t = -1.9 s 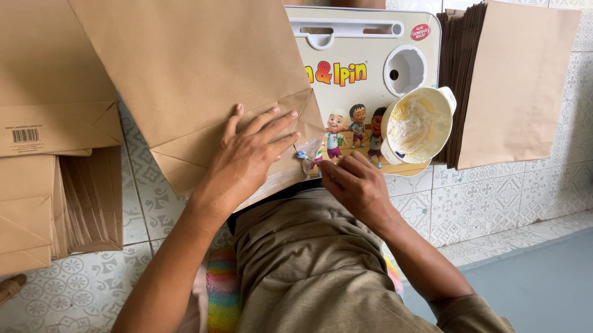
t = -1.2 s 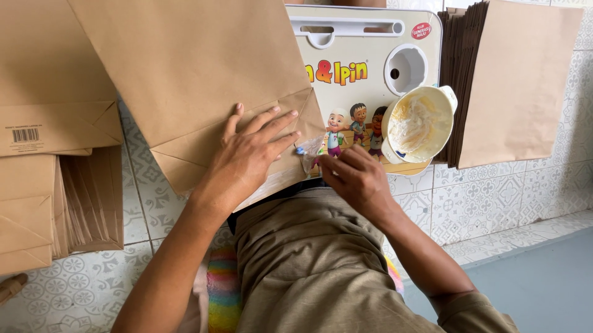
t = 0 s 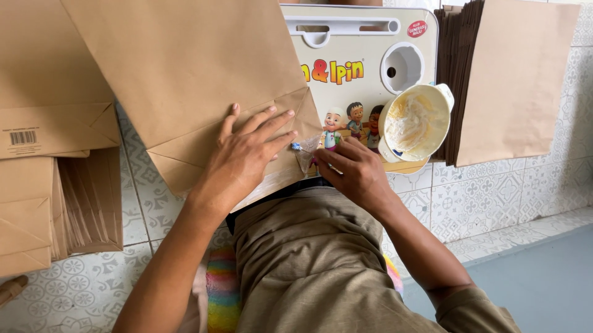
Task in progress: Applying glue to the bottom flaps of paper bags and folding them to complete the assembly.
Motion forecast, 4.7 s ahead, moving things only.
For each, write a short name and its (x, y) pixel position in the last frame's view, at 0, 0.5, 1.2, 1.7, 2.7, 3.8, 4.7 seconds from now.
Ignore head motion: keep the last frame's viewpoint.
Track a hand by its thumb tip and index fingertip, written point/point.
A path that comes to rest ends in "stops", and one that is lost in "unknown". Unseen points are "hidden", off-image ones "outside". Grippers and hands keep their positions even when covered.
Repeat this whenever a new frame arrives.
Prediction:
thin glue brush with blue tip: (309, 154) (314, 176) (312, 169) (309, 162) (311, 175) (305, 168) (318, 158)
right hand: (318, 156)/(317, 154) (326, 178)/(326, 179) (323, 170)/(324, 172) (318, 163)/(319, 163) (324, 176)/(324, 179) (313, 170)/(313, 170) (321, 159)/(321, 154)

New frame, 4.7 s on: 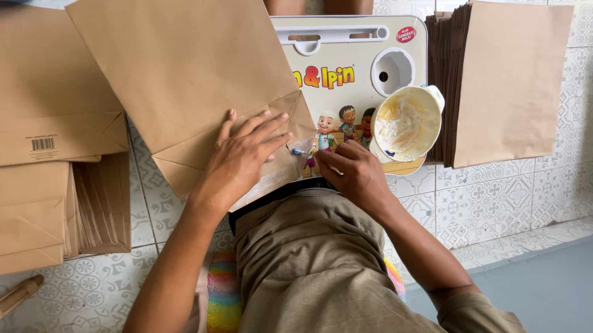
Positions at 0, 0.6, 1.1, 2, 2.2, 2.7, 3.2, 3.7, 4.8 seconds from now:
thin glue brush with blue tip: (312, 157) (314, 155) (326, 141) (318, 147) (300, 156) (414, 137) (420, 157) stops
brown paper bag: (202, 87) (202, 85) (202, 87) (202, 85) (200, 86) (208, 94) (203, 90) (197, 80) (221, 90)
left hand: (268, 158)/(288, 139) (269, 158)/(289, 138) (268, 158)/(288, 140) (268, 158)/(287, 138) (269, 158)/(288, 139) (229, 146)/(226, 135) (212, 213)/(192, 154) (190, 157)/(188, 130) (210, 154)/(198, 127)
right hand: (318, 159)/(318, 154) (319, 165)/(320, 161) (332, 149)/(334, 148) (324, 152)/(324, 151) (305, 160)/(305, 155) (415, 143)/(419, 132) (418, 140)/(443, 120) (293, 185)/(290, 174) (255, 121)/(255, 88)

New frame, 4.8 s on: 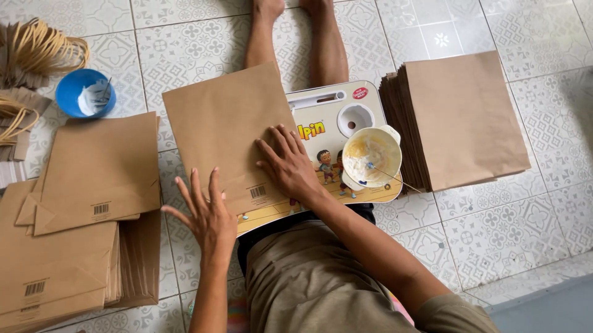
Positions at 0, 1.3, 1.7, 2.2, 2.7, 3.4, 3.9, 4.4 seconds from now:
left hand: (225, 192)/(216, 170) (245, 233)/(231, 199) (213, 236)/(212, 226) (230, 213)/(224, 193) (220, 227)/(209, 215) (227, 228)/(216, 205) (214, 242)/(207, 224) (265, 209)/(254, 187)
right hand: (257, 162)/(256, 140) (264, 150)/(259, 136) (265, 150)/(259, 137) (265, 151)/(259, 136) (267, 149)/(258, 135) (266, 149)/(259, 136) (265, 149)/(259, 136) (284, 141)/(278, 129)

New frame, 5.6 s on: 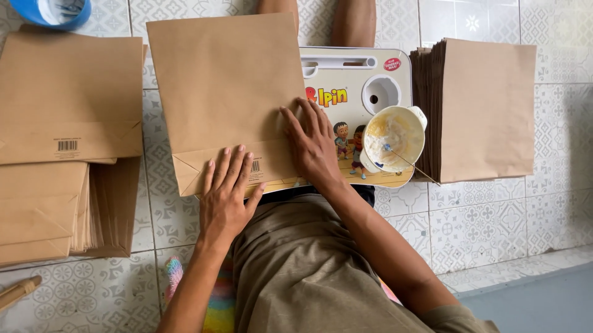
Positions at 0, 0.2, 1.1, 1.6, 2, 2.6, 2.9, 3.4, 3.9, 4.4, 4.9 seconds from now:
brown paper bag: (232, 104) (232, 102) (235, 102) (238, 103) (239, 102) (237, 99) (237, 85) (239, 86) (245, 93) (230, 97) (210, 114)
left hand: (265, 183)/(251, 153) (265, 182)/(251, 153) (280, 177)/(286, 155) (243, 196)/(232, 165) (235, 206)/(222, 169) (314, 188)/(310, 154) (306, 177)/(307, 144) (301, 172)/(291, 137) (297, 172)/(293, 142) (266, 187)/(264, 182) (230, 212)/(245, 188)
right hand: (286, 131)/(281, 107) (300, 133)/(293, 109) (313, 185)/(305, 177) (313, 183)/(306, 178) (312, 182)/(306, 176) (313, 180)/(307, 172) (305, 179)/(307, 155) (312, 190)/(326, 172) (313, 189)/(321, 170) (316, 203)/(317, 196) (228, 42)/(218, 7)

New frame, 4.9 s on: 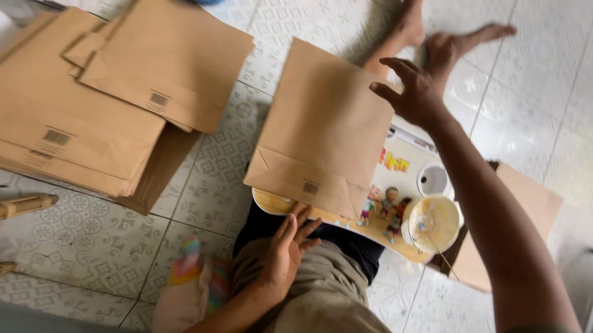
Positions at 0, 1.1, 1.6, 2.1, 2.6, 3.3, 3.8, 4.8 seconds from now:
brown paper bag: (321, 130) (185, 74) (205, 91) hidden hidden hidden hidden hidden
small stack of brown paper bags: (167, 63) (165, 60) (189, 78) (245, 103) (241, 95) (216, 124) (204, 154) (167, 144)
left hand: (290, 219)/(304, 203) (192, 128)/(161, 136) (204, 127)/(187, 126) (205, 154)/(206, 147) (210, 157)/(204, 138) (228, 200)/(205, 185) (195, 225)/(192, 213) (143, 206)/(160, 191)
right hand: (374, 89)/(385, 60) (229, 55)/(238, 29) (232, 51)/(249, 40) (259, 44)/(255, 38) (277, 43)/(260, 49) (246, 89)/(252, 76) (224, 119)/(231, 107) (188, 108)/(187, 91)

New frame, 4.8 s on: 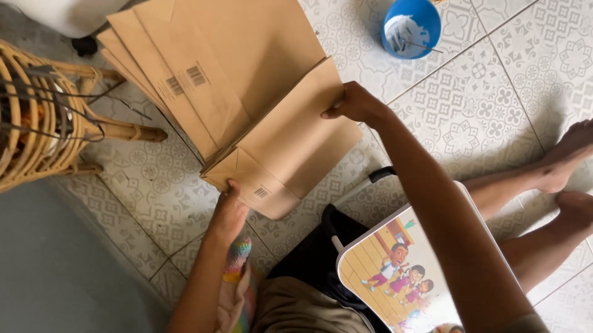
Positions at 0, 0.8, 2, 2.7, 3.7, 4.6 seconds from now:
small stack of brown paper bags: (287, 141) (311, 142) (451, 211) (475, 232) (330, 127) (296, 84)
left hand: (231, 177)/(247, 167) (270, 188)/(238, 145) (392, 284)/(412, 294) (391, 304)/outside (289, 179)/(264, 185) (236, 175)/(225, 162)
right hand: (321, 119)/(326, 101) (378, 118)/(378, 92) (468, 157)/(490, 116) (476, 189)/(495, 161) (393, 112)/(405, 81) (345, 58)/(357, 51)

